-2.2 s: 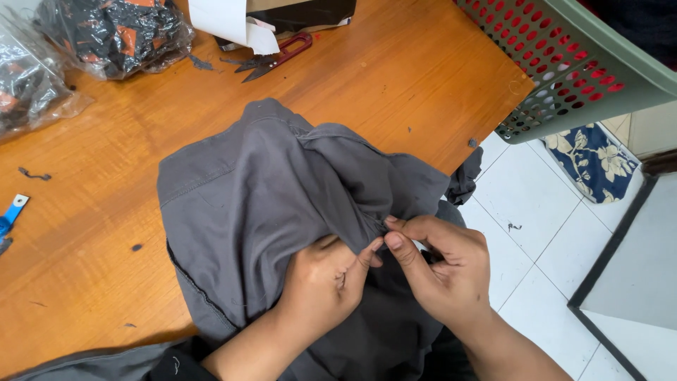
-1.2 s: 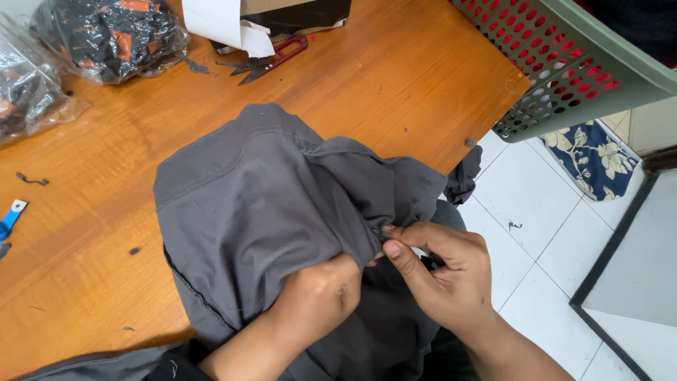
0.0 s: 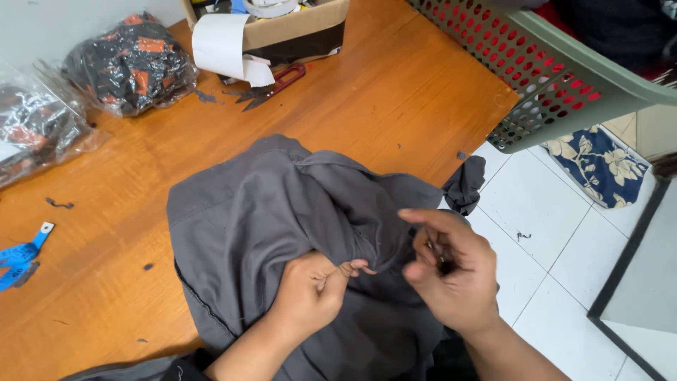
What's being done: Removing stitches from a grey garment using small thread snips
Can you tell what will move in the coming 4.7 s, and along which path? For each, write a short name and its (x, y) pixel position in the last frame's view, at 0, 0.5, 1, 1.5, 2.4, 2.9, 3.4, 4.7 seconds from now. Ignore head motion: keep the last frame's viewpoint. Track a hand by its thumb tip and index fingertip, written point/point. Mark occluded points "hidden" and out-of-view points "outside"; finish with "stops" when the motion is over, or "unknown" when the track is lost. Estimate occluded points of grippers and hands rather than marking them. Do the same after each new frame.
grey garment: (307, 249) (320, 257) (320, 261) (322, 261) (314, 252) stops
black metal thread snips: (440, 254) (418, 258) (411, 252) (412, 231) (405, 241) (412, 248) (412, 297) (398, 277)
left hand: (346, 263)/(336, 295) (358, 247)/(290, 281) (337, 235)/(316, 280) (351, 249)/(328, 279) (355, 242)/(330, 281) (370, 255)/(364, 269) (379, 266)/(323, 289) (383, 267)/(323, 290)
right hand: (410, 267)/(407, 218) (382, 246)/(387, 252) (382, 246)/(387, 255) (391, 228)/(400, 242) (383, 240)/(375, 229) (386, 240)/(392, 256) (392, 304)/(403, 279) (389, 281)/(401, 266)

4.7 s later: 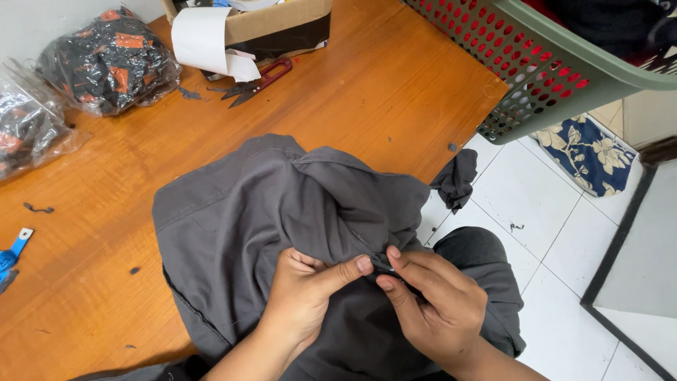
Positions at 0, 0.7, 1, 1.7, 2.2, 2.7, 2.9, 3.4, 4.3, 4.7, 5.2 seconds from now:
black metal thread snips: (389, 271) (391, 268) (391, 268) (389, 265) (389, 264) (388, 264) (388, 264) (396, 268) (405, 242) (404, 246) (409, 226)
left hand: (374, 262)/(313, 288) (374, 262)/(313, 288) (374, 261)/(346, 285) (372, 260)/(358, 274) (373, 260)/(348, 284) (372, 259)/(322, 288) (371, 258)/(360, 271) (374, 259)/(328, 290) (369, 258)/(364, 271) (365, 252)/(306, 281) (354, 245)/(306, 283)
right hand: (380, 276)/(392, 260) (380, 271)/(390, 259) (381, 271)/(391, 262) (380, 269)/(390, 260) (379, 268)/(388, 257) (379, 268)/(387, 257) (378, 268)/(388, 256) (383, 266)/(387, 257) (375, 246)/(374, 230) (375, 241)/(373, 240) (382, 231)/(389, 214)

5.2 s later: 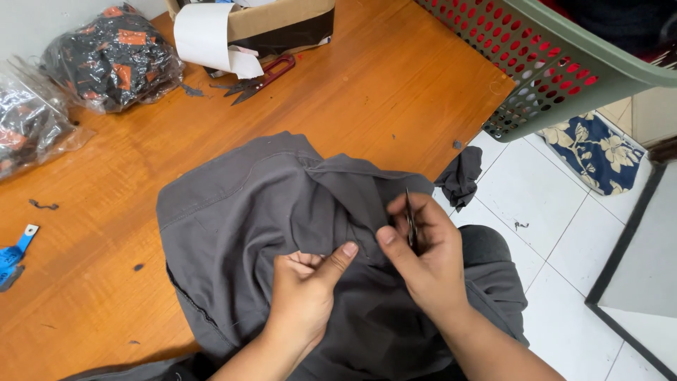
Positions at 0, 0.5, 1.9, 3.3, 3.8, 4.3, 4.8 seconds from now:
black metal thread snips: (411, 224) (404, 219) (426, 240) (392, 256) (389, 255) stops
left hand: (356, 244)/(308, 281) (350, 245)/(333, 278) (361, 243)/(314, 279) (378, 263)/(374, 260) (378, 263)/(373, 268) (375, 262)/(371, 267) (377, 260)/(331, 299)
right hand: (384, 230)/(392, 213) (383, 212)/(396, 235) (386, 238)/(419, 250) (398, 268)/(397, 263) (395, 266)/(400, 260) (391, 265)/(400, 258) (395, 260)/(394, 258)

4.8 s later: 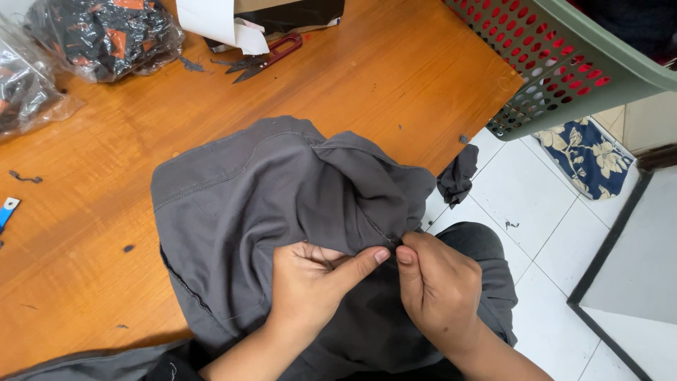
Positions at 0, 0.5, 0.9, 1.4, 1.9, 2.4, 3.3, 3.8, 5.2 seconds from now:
black metal thread snips: (396, 244) (396, 244) (395, 245) (395, 245) (393, 244) (391, 243) (390, 242) (391, 241) (577, 252)
left hand: (386, 251)/(338, 290) (387, 252)/(348, 289) (385, 252)/(371, 274) (385, 252)/(360, 283) (385, 253)/(365, 281) (379, 251)/(374, 261) (382, 252)/(367, 279) (381, 252)/(375, 260) (384, 253)/(321, 288)
right hand: (407, 252)/(403, 251) (407, 252)/(403, 251) (406, 254)/(403, 254) (407, 252)/(404, 252) (405, 251)/(402, 252) (404, 250)/(401, 250) (400, 248)/(399, 246) (401, 250)/(399, 248) (627, 294)/(532, 245)

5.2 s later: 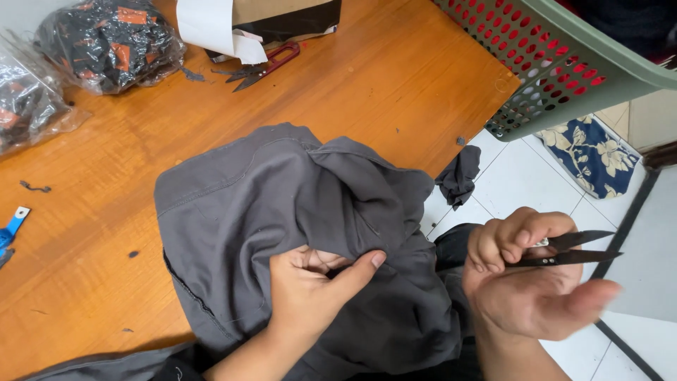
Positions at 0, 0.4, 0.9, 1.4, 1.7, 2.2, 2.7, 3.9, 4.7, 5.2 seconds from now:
black metal thread snips: (563, 250) (436, 211) (456, 232) (446, 245) (422, 209) (487, 250) (393, 257) (395, 254) (394, 250) (391, 247)
left hand: (379, 254)/(317, 289) (369, 243)/(375, 249) (372, 249)/(349, 268) (356, 244)/(364, 225) (349, 237)/(342, 255) (378, 249)/(371, 242) (378, 251)/(375, 238) (381, 253)/(376, 236) (382, 253)/(376, 236) (381, 251)/(375, 229)
right hand: (609, 289)/(521, 244) (388, 209)/(429, 223) (406, 208)/(442, 239) (405, 219)/(433, 253) (383, 196)/(418, 218) (501, 259)/(468, 240) (390, 265)/(407, 256) (393, 261)/(404, 252) (397, 260)/(406, 257) (390, 259)/(401, 250)

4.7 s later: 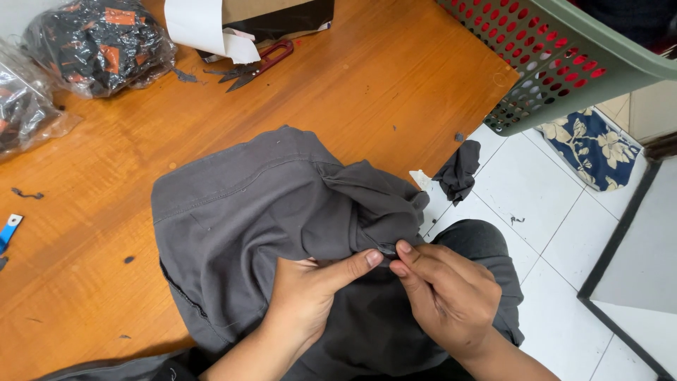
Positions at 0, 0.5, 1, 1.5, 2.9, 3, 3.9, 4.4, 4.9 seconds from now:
black metal thread snips: (391, 253) (388, 250) (387, 249) (385, 247) (379, 244) (380, 246) (380, 244) (440, 238) (403, 261)
left hand: (379, 256)/(373, 239) (378, 254)/(371, 231) (377, 256)/(374, 240) (378, 256)/(371, 239) (380, 256)/(373, 236) (381, 257)/(374, 235) (380, 254)/(373, 238) (381, 254)/(367, 227) (377, 256)/(374, 253)
right hand: (394, 263)/(403, 259) (387, 262)/(398, 252) (386, 261)/(397, 251) (385, 259)/(394, 253) (381, 257)/(389, 247) (381, 258)/(389, 252) (383, 257)/(388, 250) (441, 248)/(436, 223) (378, 247)/(375, 240)

